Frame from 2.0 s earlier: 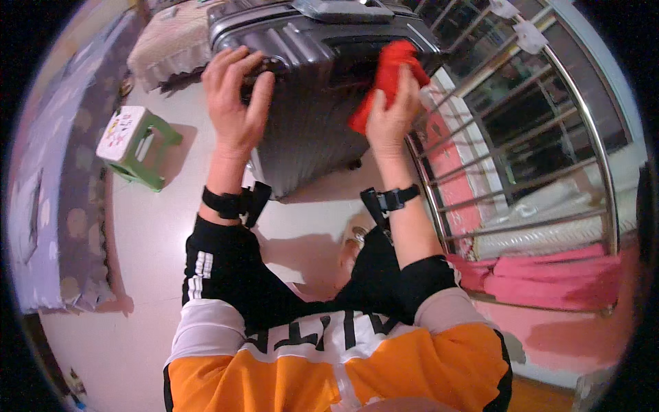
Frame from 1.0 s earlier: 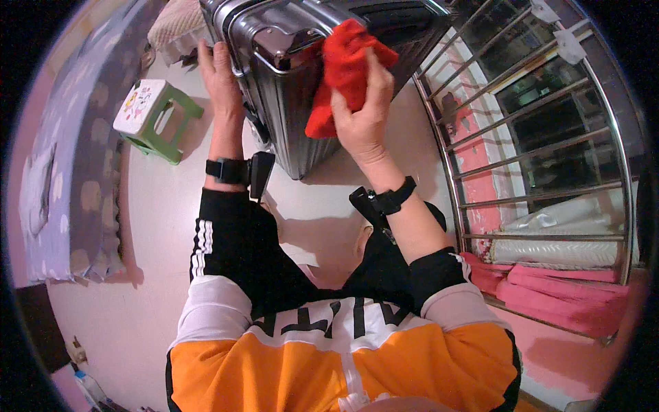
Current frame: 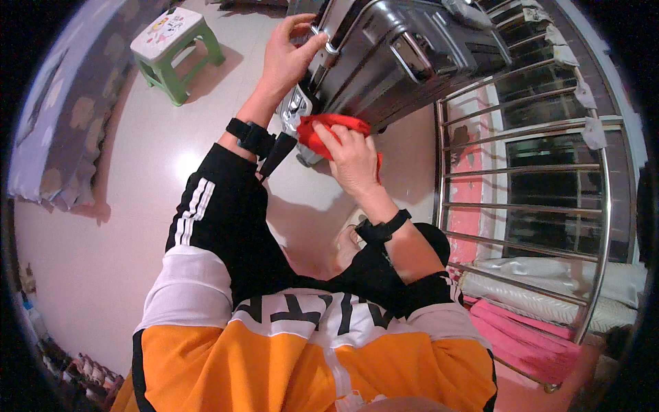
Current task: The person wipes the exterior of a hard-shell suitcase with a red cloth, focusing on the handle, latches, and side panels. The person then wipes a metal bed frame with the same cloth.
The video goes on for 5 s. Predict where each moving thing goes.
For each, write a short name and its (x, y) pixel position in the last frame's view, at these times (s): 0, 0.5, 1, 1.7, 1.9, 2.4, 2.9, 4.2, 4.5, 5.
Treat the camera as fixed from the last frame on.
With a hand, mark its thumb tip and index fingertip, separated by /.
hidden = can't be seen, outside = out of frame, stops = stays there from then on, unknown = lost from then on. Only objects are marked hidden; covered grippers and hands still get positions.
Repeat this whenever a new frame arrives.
gray hard-shell suitcase: (376, 67) (322, 79) (363, 56) (365, 60) (369, 62) (370, 66) (377, 54) (400, 74) (398, 90) (394, 99)
red cloth: (335, 134) (383, 38) outside outside outside (323, 9) (323, 23) (319, 34) (341, 17) (317, 73)
left hand: (327, 38)/(314, 15) (289, 17)/(335, 14) outside outside outside (352, 17)/(330, 1) (341, 36)/(323, 20) (324, 24)/(321, 21) (347, 26)/(344, 12) (319, 81)/(311, 74)
right hand: (333, 153)/(316, 123) (373, 28)/outside (365, 27)/outside (403, 44)/(406, 25) (407, 45)/(408, 28) (407, 43)/(408, 28) (398, 34)/(403, 21) (362, 78)/(418, 46) (370, 73)/(419, 46) (380, 66)/(422, 42)

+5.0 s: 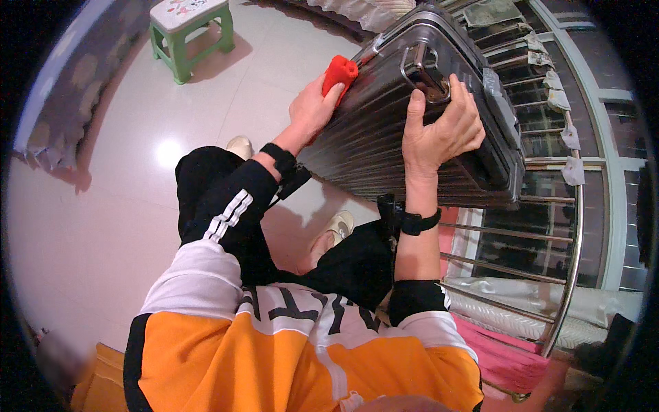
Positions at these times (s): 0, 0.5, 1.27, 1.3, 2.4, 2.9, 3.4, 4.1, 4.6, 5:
gray hard-shell suitcase: (412, 118) (407, 116) (451, 109) (452, 110) (426, 144) (398, 133) (399, 130) (393, 127) (404, 133) (409, 128)
red cloth: (339, 78) (355, 59) (338, 71) (338, 71) (335, 69) (339, 72) (308, 92) (313, 89) (372, 73) (321, 106)
left hand: (340, 86)/(331, 78) (349, 77)/(349, 64) (340, 85)/(340, 73) (338, 86)/(338, 74) (337, 84)/(336, 71) (341, 83)/(342, 68) (316, 93)/(312, 90) (318, 92)/(316, 90) (384, 111)/(371, 74) (328, 97)/(323, 94)

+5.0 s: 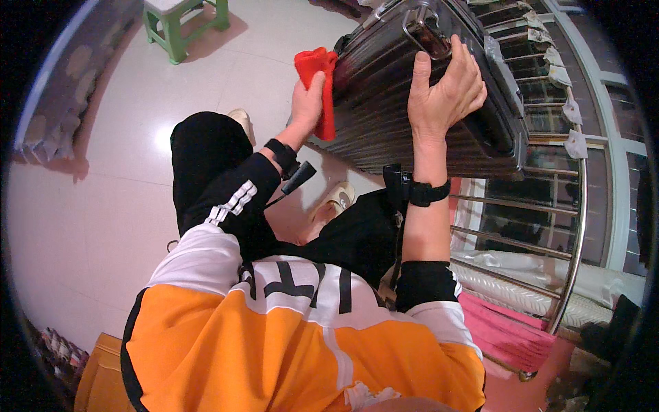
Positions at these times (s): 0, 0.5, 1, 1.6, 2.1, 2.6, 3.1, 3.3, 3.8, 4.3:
gray hard-shell suitcase: (412, 98) (410, 96) (411, 101) (423, 96) (423, 92) (416, 101) (427, 73) (417, 85) (448, 72) (442, 76)
red cloth: (319, 82) (321, 58) (411, 9) (372, 2) (371, 22) (465, 47) outside (451, 37) outside (402, 15)
left hand: (326, 73)/(321, 71) (325, 45)/(323, 48) (410, 28)/outside outside (395, 22)/(384, 19) (479, 99)/(494, 57) outside (481, 90)/(476, 56) outside (402, 44)/(404, 15)
right hand: (415, 54)/(453, 38) (452, 84)/(457, 64) (496, 147)/(480, 123) (456, 125)/(472, 109) (508, 153)/(500, 136) (497, 116)/(495, 100) (500, 109)/(484, 93) (504, 117)/(488, 97) (504, 118)/(481, 94) (505, 120)/(482, 94)

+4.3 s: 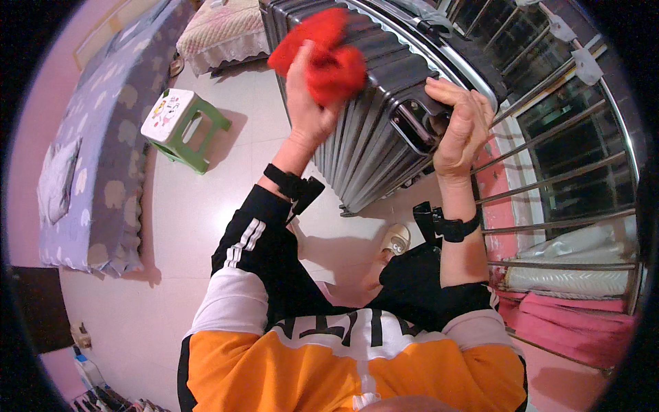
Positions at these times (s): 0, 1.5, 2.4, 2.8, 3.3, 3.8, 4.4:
gray hard-shell suitcase: (371, 103) (415, 134) (432, 167) (437, 147) (420, 142) (417, 160) (411, 122)
red cloth: (321, 60) (415, 81) (435, 114) (375, 97) (365, 175) (421, 130) (397, 191)
left hand: (340, 87)/(325, 57) (435, 107)/(427, 80) (420, 158)/(457, 124) (393, 138)/(370, 93) (364, 158)/(361, 153) (435, 166)/(452, 133) (385, 203)/(395, 162)
right hand: (462, 104)/(430, 89) (487, 87)/(469, 75) (500, 105)/(488, 86) (483, 97)/(478, 80) (486, 93)/(479, 77) (477, 98)/(470, 78) (470, 104)/(477, 81)

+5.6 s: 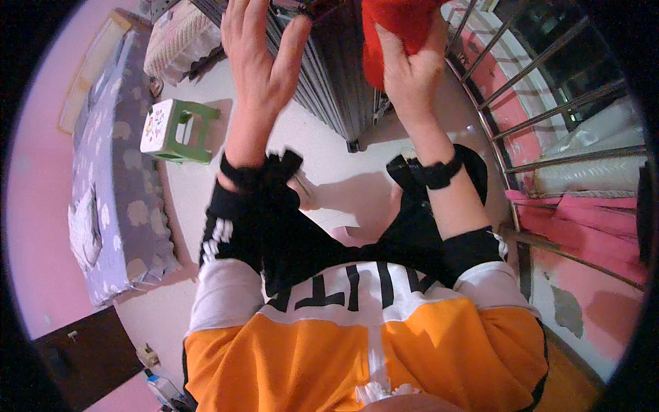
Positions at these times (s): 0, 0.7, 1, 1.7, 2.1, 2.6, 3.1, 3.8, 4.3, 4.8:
gray hard-shell suitcase: (329, 57) (335, 62) (333, 72) (320, 49) (298, 74) (239, 65) (252, 62) (276, 37) (264, 25) (260, 21)
red cloth: (399, 29) (358, 130) (361, 143) (362, 80) outside (259, 25) (262, 23) (311, 73) (289, 51) (289, 47)
left hand: (296, 21)/outside (322, 4)/outside (325, 9)/outside (304, 8)/outside (291, 12)/outside (274, 43)/(279, 17) (291, 22)/(234, 16) (297, 66)/(286, 58) (287, 49)/(250, 44) (277, 41)/(246, 35)
right hand: (369, 31)/(402, 2) (359, 115)/(358, 120) (361, 126)/(359, 130) (356, 71)/(378, 60) (308, 38)/outside (288, 66)/(266, 9) (286, 11)/outside (317, 1)/outside (298, 18)/(293, 13) (291, 20)/(289, 18)

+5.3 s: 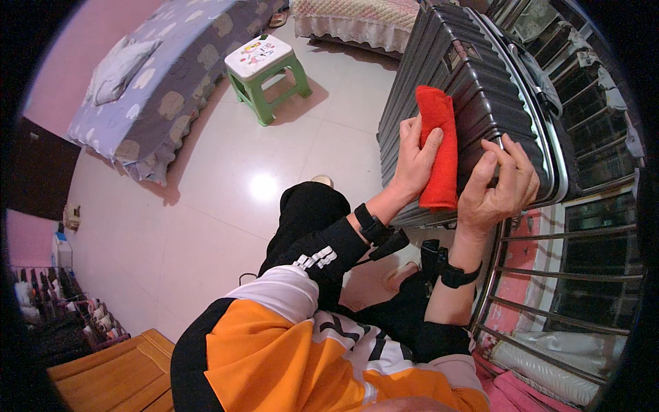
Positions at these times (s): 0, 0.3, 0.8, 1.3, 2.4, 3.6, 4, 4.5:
gray hard-shell suitcase: (468, 113) (456, 102) (453, 107) (483, 106) (495, 107) (500, 114) stops
red cloth: (440, 146) (472, 131) (422, 149) (453, 140) (456, 132) (435, 135) stops
left hand: (441, 135)/(424, 103) (467, 159)/(456, 103) (426, 136)/(406, 113) (453, 144)/(433, 97) (454, 151)/(438, 103) (439, 130)/(424, 92) (433, 130)/(413, 91) (436, 132)/(416, 91)
right hand: (488, 149)/(486, 143) (490, 147)/(489, 142) (489, 147)/(487, 142) (481, 148)/(482, 145) (473, 149)/(477, 144) (467, 146)/(472, 142) stops

